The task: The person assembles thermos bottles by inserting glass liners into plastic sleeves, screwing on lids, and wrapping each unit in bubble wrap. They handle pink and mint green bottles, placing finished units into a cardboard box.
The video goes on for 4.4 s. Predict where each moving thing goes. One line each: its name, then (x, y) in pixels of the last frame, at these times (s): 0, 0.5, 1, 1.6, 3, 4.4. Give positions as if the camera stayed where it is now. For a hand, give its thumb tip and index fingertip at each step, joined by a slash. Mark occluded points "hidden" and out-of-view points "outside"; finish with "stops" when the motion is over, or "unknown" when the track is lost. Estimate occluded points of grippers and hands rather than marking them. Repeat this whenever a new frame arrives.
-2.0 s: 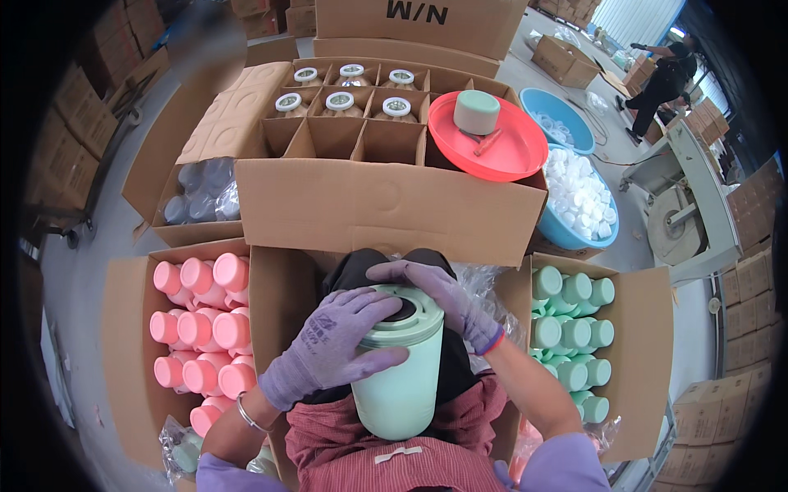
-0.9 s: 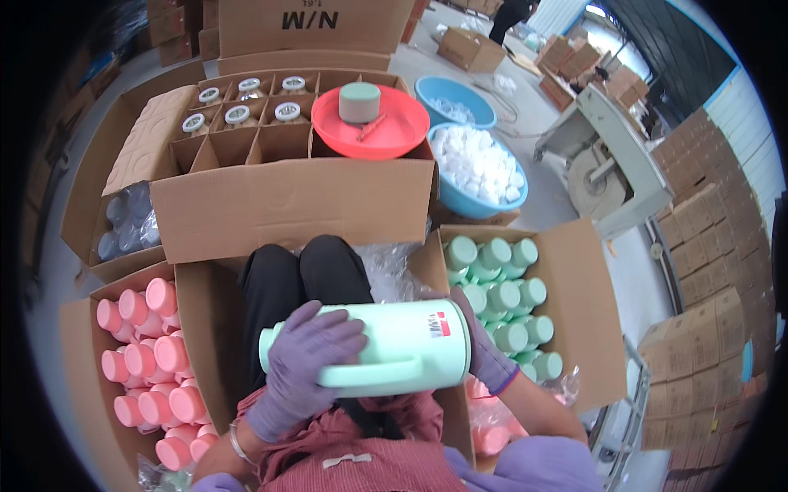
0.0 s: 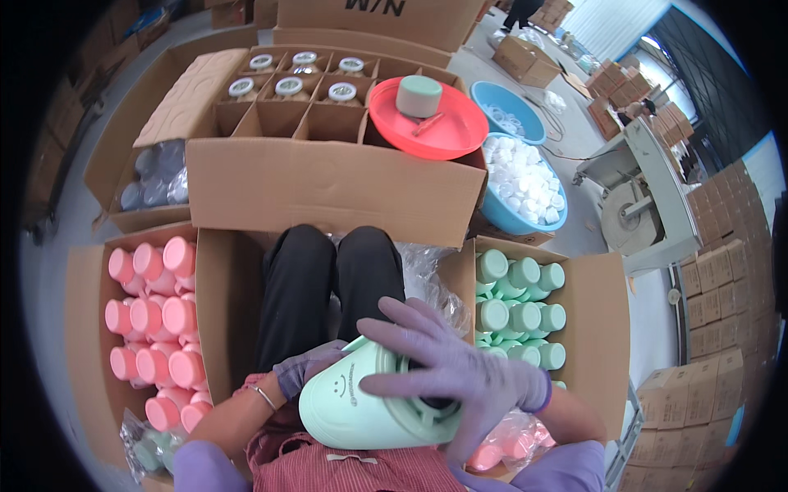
mint green thermos body: (363, 400) (381, 411) (342, 390) (297, 372) (272, 247) (337, 355)
mint green base cap with black center: (428, 396) (445, 382) (380, 355) (304, 317) hidden hidden
mint green cup lid: (419, 96) (419, 96) (419, 96) (419, 96) (419, 96) (336, 270)
left hand: (359, 347)/(370, 357) (319, 385)/(324, 376) (316, 399)/(312, 314) (253, 370)/(256, 362) (229, 295)/(248, 298) (278, 368)/(309, 376)
right hand: (439, 446)/(368, 372) (442, 420)/(410, 347) (381, 427)/(328, 355) (327, 364)/(289, 290) (367, 258)/(376, 230) (328, 249)/(337, 240)

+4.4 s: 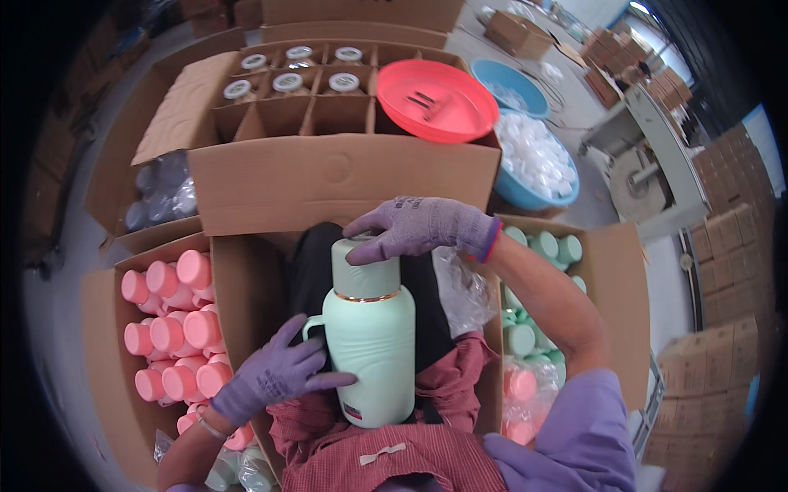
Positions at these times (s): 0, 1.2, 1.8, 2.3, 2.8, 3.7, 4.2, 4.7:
mint green cup lid: (366, 267) (350, 273) (350, 273) (350, 273) (350, 273) (350, 273) (350, 273) (341, 272)
clear plastic bag: hidden (466, 290) (462, 238) (396, 186) (322, 109) (313, 132) (286, 239) (370, 324)
bunch of clear plastic bags: (463, 293) (475, 308) (547, 201) (515, 248) (486, 290) stops
left hand: (312, 371)/(345, 375) (368, 209)/(374, 190) (416, 228)/(419, 221) (358, 158)/(364, 156) (256, 111)/(290, 103) (281, 159)/(277, 147) (304, 317)/(306, 300) (312, 374)/(301, 343)
right hand: (354, 245)/(360, 234) (497, 248)/(499, 238) (617, 150)/(601, 147) (578, 195)/(564, 186) (367, 151)/(373, 127) (356, 185)/(364, 184) (415, 289)/(421, 274) (443, 406)/(434, 401)

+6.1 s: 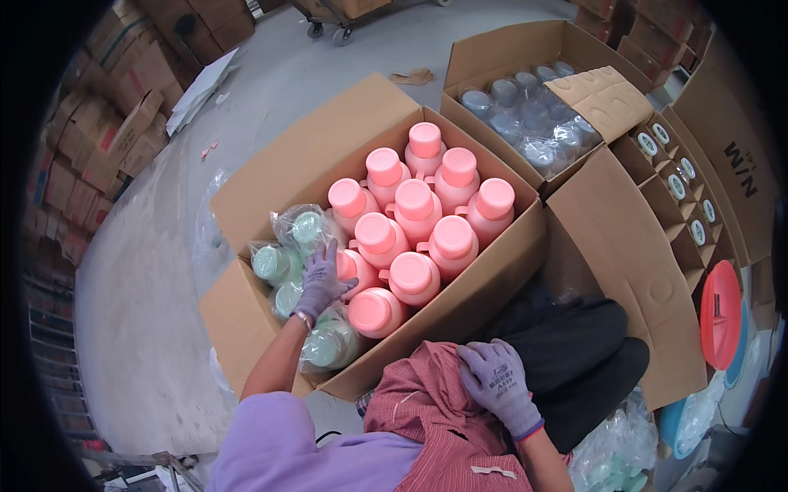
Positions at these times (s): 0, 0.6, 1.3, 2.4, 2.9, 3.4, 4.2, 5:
pink thermos body: (359, 276) (414, 254) (576, 399) (597, 395) (574, 402) (567, 399) (586, 409) (597, 400)
pink cup lid: (343, 266) (297, 259) (631, 305) (597, 403) (645, 397) (723, 336) stops
pink base cap with black center: hidden (506, 249) (624, 360) (643, 358) (617, 365) (619, 363) (624, 373) (629, 359)
left hand: (344, 278)/(324, 241) (317, 304)/(226, 205) (626, 315)/(629, 276) (645, 314)/(623, 337) (615, 310)/(609, 344) (619, 310)/(623, 337) (619, 345)/(624, 329) (621, 349)/(631, 319)
right hand: (463, 368)/(461, 350) (509, 285)/(504, 259) (643, 371)/(670, 346) (592, 402)/(613, 402) (670, 411)/(674, 398) (652, 378)/(667, 356) (624, 399)/(646, 369) (621, 399)/(648, 355)

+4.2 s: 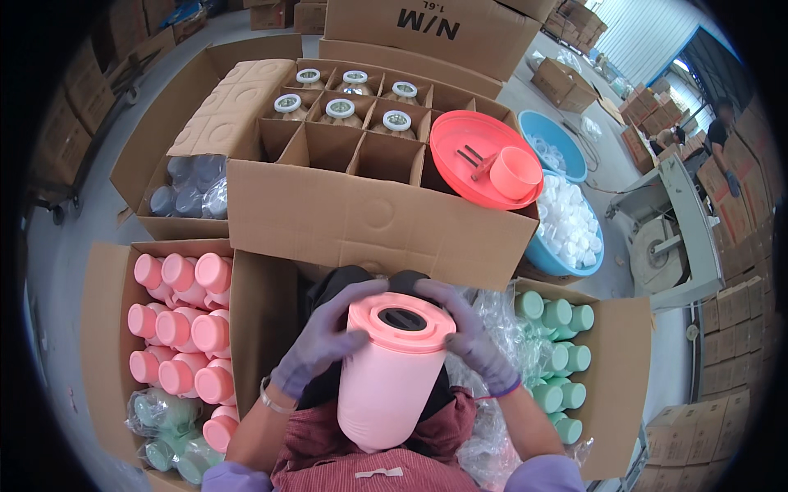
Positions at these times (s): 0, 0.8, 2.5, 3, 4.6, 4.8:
pink thermos body: (388, 387) (373, 383) (340, 341) (340, 341) (360, 375) (364, 381)
pink base cap with black center: (401, 322) (385, 314) (299, 199) (345, 154) (334, 153) (334, 155)
silver glass liner: (395, 125) (395, 125) (395, 125) (411, 123) (384, 341) (382, 344)
left hand: (345, 323)/(370, 283) (355, 323)/(362, 274) (298, 213)/(311, 197) (321, 181)/(354, 198) (380, 352)/(384, 331) (394, 358)/(361, 341)
right hand: (437, 331)/(438, 286) (417, 349)/(418, 279) (349, 169)/(359, 169) (400, 114)/(408, 96) (373, 173)/(368, 150) (337, 160)/(327, 132)

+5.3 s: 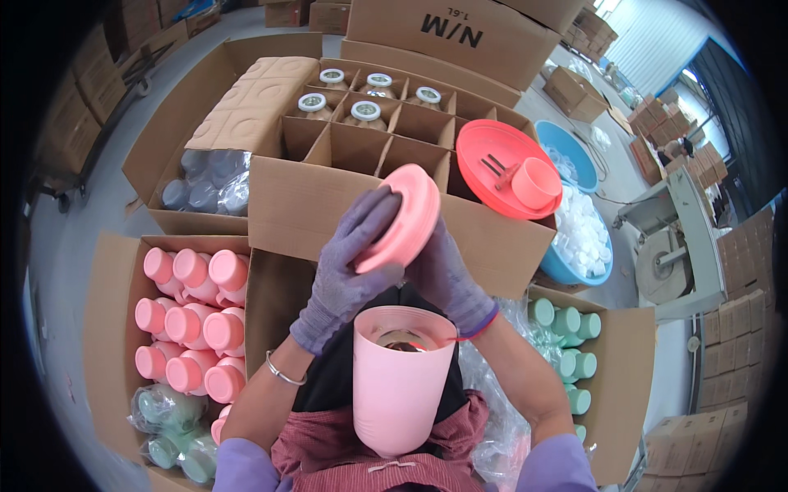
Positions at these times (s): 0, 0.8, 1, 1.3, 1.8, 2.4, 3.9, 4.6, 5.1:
pink thermos body: (399, 384) (412, 402) (433, 407) (471, 434) (482, 404) (485, 393) (416, 439) (373, 331) (362, 303)
pink base cap with black center: (401, 221) (410, 341) (447, 355) (521, 408) (528, 402) (529, 378) (451, 422) (295, 248) (265, 263)
left hand: (400, 265)/(392, 202) (414, 376)/(409, 338) (395, 321)/(403, 293) (426, 428)/(415, 393) (436, 403)/(451, 385) (432, 375)/(444, 354) (378, 415)/(404, 373) (314, 359)/(300, 373) (321, 343)/(305, 354)
right hand: (406, 210)/(390, 206) (410, 317)/(387, 301) (483, 376)/(467, 341) (529, 406)/(527, 385) (518, 374)/(507, 353) (522, 350)/(519, 321) (467, 431)/(463, 415) (524, 188)/(537, 172) (555, 257)/(564, 258)

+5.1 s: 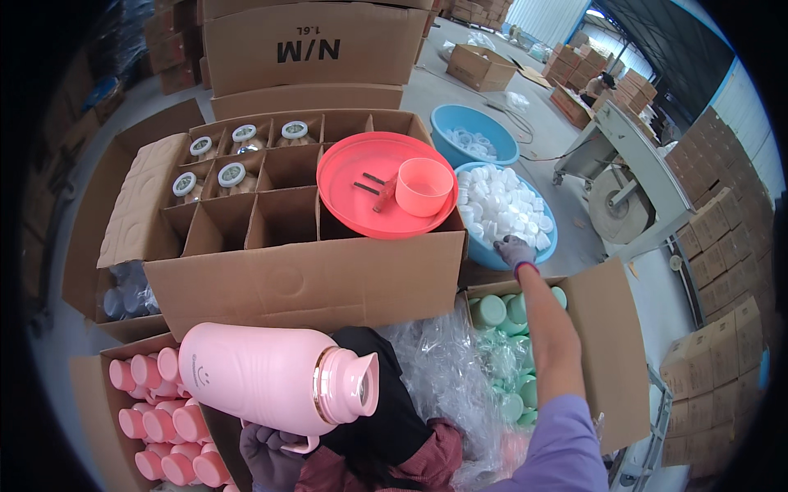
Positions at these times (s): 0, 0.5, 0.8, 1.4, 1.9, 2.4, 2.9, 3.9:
pink thermos body: (271, 379) (272, 372) (276, 368) (272, 369) (253, 345) (240, 363) (243, 361) (351, 460)
pink cup lid: (424, 187) (424, 187) (424, 187) (424, 187) (440, 169) (390, 343) (377, 333) (325, 386)
pink base cap with black center: (187, 359) (188, 370) (194, 370) (189, 375) (186, 371) (138, 378) (146, 373) hidden
white thermos stopper: hidden hidden (403, 362) (380, 364) (343, 306) hidden hidden hidden
left hand: (256, 422)/(247, 435) (263, 422)/(257, 431) (267, 419)/(264, 424) (278, 415)/(274, 425) (254, 404)/(260, 404) (250, 416)/(252, 416) (264, 420)/(269, 402) (312, 354)/(307, 289)
right hand: (494, 244)/(505, 240) (502, 237)/(521, 232) (384, 383)/(395, 336) (355, 364)/(358, 336) (423, 196)/(442, 181) (387, 310)/(370, 299) (363, 249)/(343, 292) (550, 176)/(508, 169)

